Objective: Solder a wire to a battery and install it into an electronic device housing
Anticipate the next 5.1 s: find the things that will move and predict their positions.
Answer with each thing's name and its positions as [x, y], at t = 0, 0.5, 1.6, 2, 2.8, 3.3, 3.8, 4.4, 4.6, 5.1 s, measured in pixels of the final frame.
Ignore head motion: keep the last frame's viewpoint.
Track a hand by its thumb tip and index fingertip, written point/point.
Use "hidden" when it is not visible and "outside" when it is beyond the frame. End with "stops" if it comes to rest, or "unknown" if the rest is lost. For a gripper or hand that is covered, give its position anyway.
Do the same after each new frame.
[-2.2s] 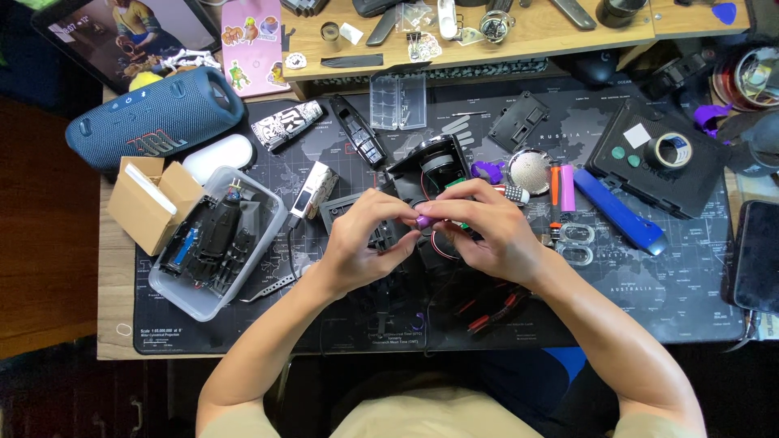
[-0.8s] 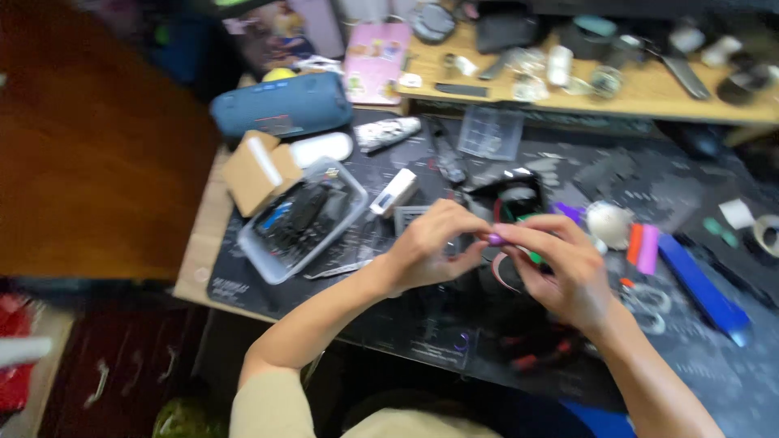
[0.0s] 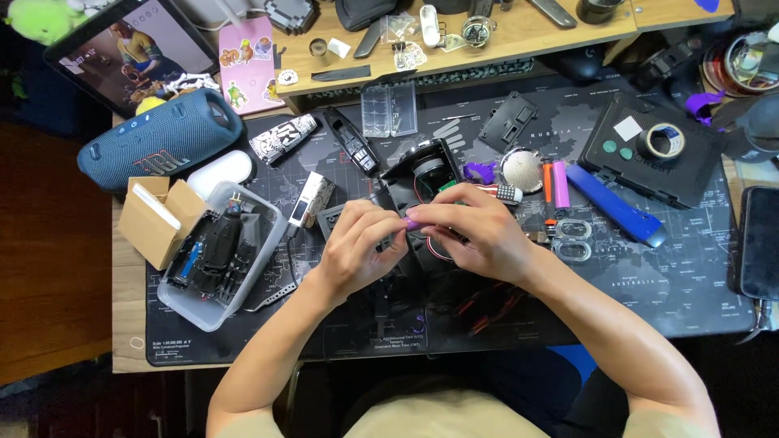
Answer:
left hand: [406, 224]/[410, 221] [399, 223]/[406, 228] [423, 235]/[419, 227] [419, 231]/[413, 230] [415, 232]/[410, 233] [413, 231]/[409, 234] [413, 233]/[408, 236] [412, 233]/[408, 235] [414, 234]/[407, 237] [409, 229]/[403, 229]
right hand: [423, 224]/[410, 218] [421, 226]/[411, 218] [426, 227]/[420, 203] [423, 231]/[417, 207] [424, 231]/[416, 211] [423, 233]/[414, 213] stops

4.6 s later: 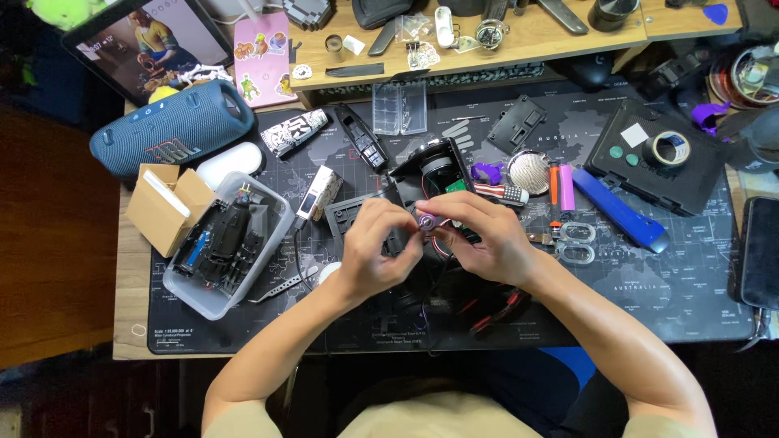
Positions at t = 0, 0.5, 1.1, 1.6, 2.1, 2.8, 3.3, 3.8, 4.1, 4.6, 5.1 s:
purple cylindrical battery with wire lead: [427, 223] [427, 222] [447, 200] [444, 198] [439, 203] [443, 200] [433, 202] [440, 204] [437, 214] [411, 208] [402, 201]
left hand: [421, 229]/[415, 231] [418, 224]/[412, 223] [433, 228]/[434, 208] [417, 216]/[423, 214] [419, 215]/[421, 214] [418, 217]/[422, 218] [423, 221]/[416, 228] [415, 223]/[421, 210] [427, 226]/[426, 206] [409, 226]/[403, 207] [399, 220]/[409, 196]
right hand: [429, 228]/[421, 209] [427, 228]/[419, 209] [451, 201]/[446, 164] [455, 198]/[446, 159] [450, 205]/[437, 173] [450, 198]/[449, 179] [444, 204]/[439, 193] [443, 205]/[448, 178] [438, 224]/[441, 189] outside/[696, 244] outside

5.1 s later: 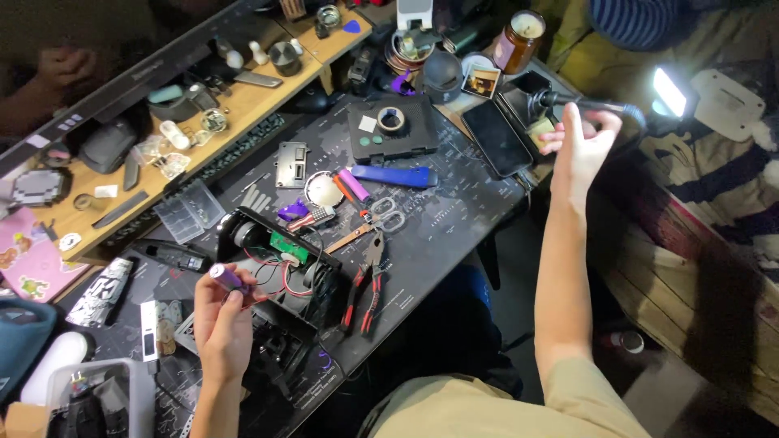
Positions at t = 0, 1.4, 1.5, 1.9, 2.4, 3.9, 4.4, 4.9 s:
black corded soldering iron: [570, 101] [291, 238] [295, 238] [287, 240] [285, 237] [285, 242] [278, 253] [283, 253]
left hand: [236, 296]/[232, 271] [229, 288]/[215, 276] [233, 284]/[217, 274] [224, 281]/[216, 287] stops
right hand: [573, 105]/[588, 113] [296, 233]/[307, 225] [297, 228]/[313, 227] [297, 230]/[312, 232] [295, 229]/[309, 232] [294, 234]/[309, 236] [290, 250]/[302, 244] [295, 258]/[291, 246]

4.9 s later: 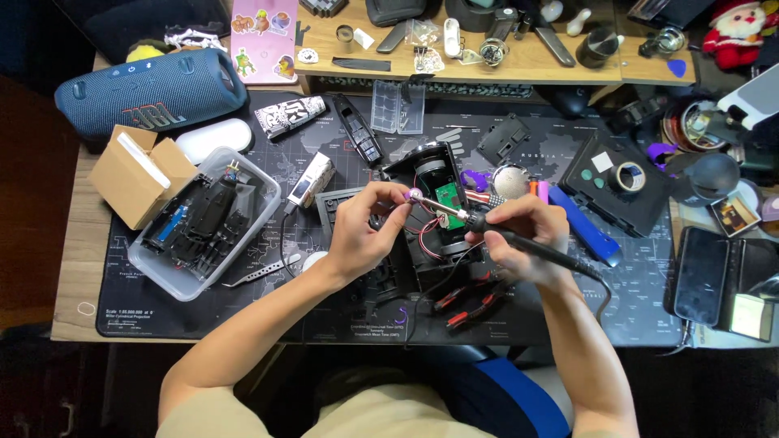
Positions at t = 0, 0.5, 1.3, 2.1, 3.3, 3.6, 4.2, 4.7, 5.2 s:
purple cylindrical battery with wire lead: [410, 195] [411, 196] [412, 197] [415, 199] [421, 206] [424, 208] [426, 211] stops
black corded soldering iron: [505, 236] [509, 230] [513, 226] [512, 218] [522, 216] [522, 215] [525, 214] [550, 202] [550, 195]
left hand: [409, 203]/[404, 205] [412, 204]/[406, 205] [412, 204]/[405, 207] [416, 208]/[408, 209] [418, 209]/[414, 212] stops
right hand: [479, 234]/[487, 223] [484, 234]/[490, 224] [487, 233]/[493, 225] [492, 228]/[494, 219] [503, 232]/[502, 220] [512, 226]/[510, 220] [512, 226]/[511, 219] [554, 204]/[545, 195] [573, 214]/[529, 203]

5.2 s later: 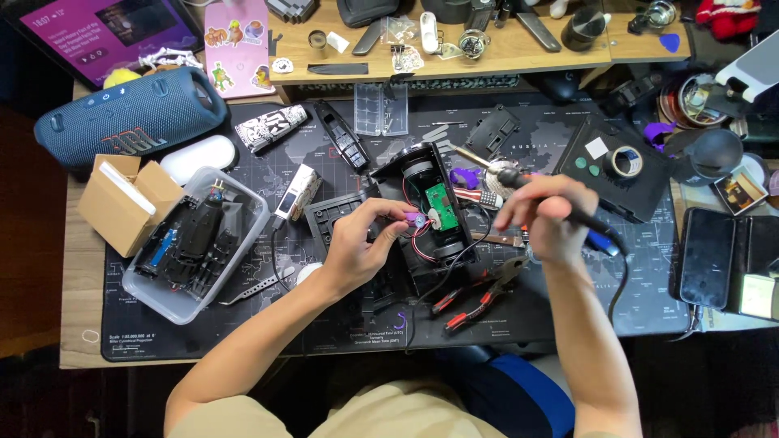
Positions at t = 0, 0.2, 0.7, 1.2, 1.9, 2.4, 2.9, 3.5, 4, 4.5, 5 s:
purple cylindrical battery with wire lead: [415, 219] [417, 225] [427, 230] [437, 221] [442, 230] [429, 241] [421, 231] [431, 238] [436, 234] [432, 235] [425, 234]
black corded soldering iron: [536, 195] [494, 207] [467, 230] [497, 202] [499, 227] [469, 249] [488, 215] [468, 225] [474, 229] [468, 230] [459, 228]
left hand: [407, 221]/[403, 218] [410, 224]/[405, 223] [412, 231]/[410, 228] [414, 229]/[405, 211] [368, 204]/[407, 184] [406, 223]/[419, 207] [406, 225]/[411, 200] [429, 259]/[421, 219] [428, 249]/[423, 241] [421, 248]/[417, 244] [427, 242]/[409, 239]
right hand: [559, 215]/[517, 203] [448, 243]/[475, 209] [419, 239]/[441, 233] [445, 225]/[483, 202] [444, 244]/[481, 240] [432, 263]/[446, 271] [441, 257]/[468, 230] [426, 246]/[449, 237] [429, 242]/[457, 233] [432, 242]/[449, 239] [426, 242]/[436, 242]

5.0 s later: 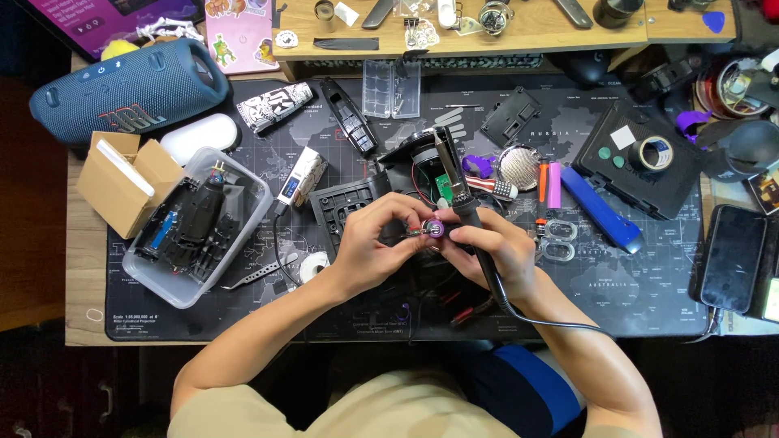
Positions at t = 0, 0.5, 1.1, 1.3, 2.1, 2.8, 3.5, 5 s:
purple cylindrical battery with wire lead: [435, 227] [435, 236] [447, 242] stops
black corded soldering iron: [472, 223] [539, 222] [551, 292] [548, 305] [540, 300] [539, 298] [539, 303] [548, 309]
left hand: [436, 236]/[417, 232] [435, 243]/[417, 238] [444, 250]/[432, 247] [447, 249]/[438, 248] [446, 250]/[442, 246] [446, 250]/[443, 246] [443, 251]/[441, 247] [439, 256]/[439, 247]
right hand: [436, 236]/[446, 237] [539, 239]/[539, 207] [534, 294]/[539, 283] [532, 305]/[536, 299] [523, 302]/[528, 301] [526, 300]/[530, 297] [528, 302]/[530, 301] [534, 310]/[540, 304]

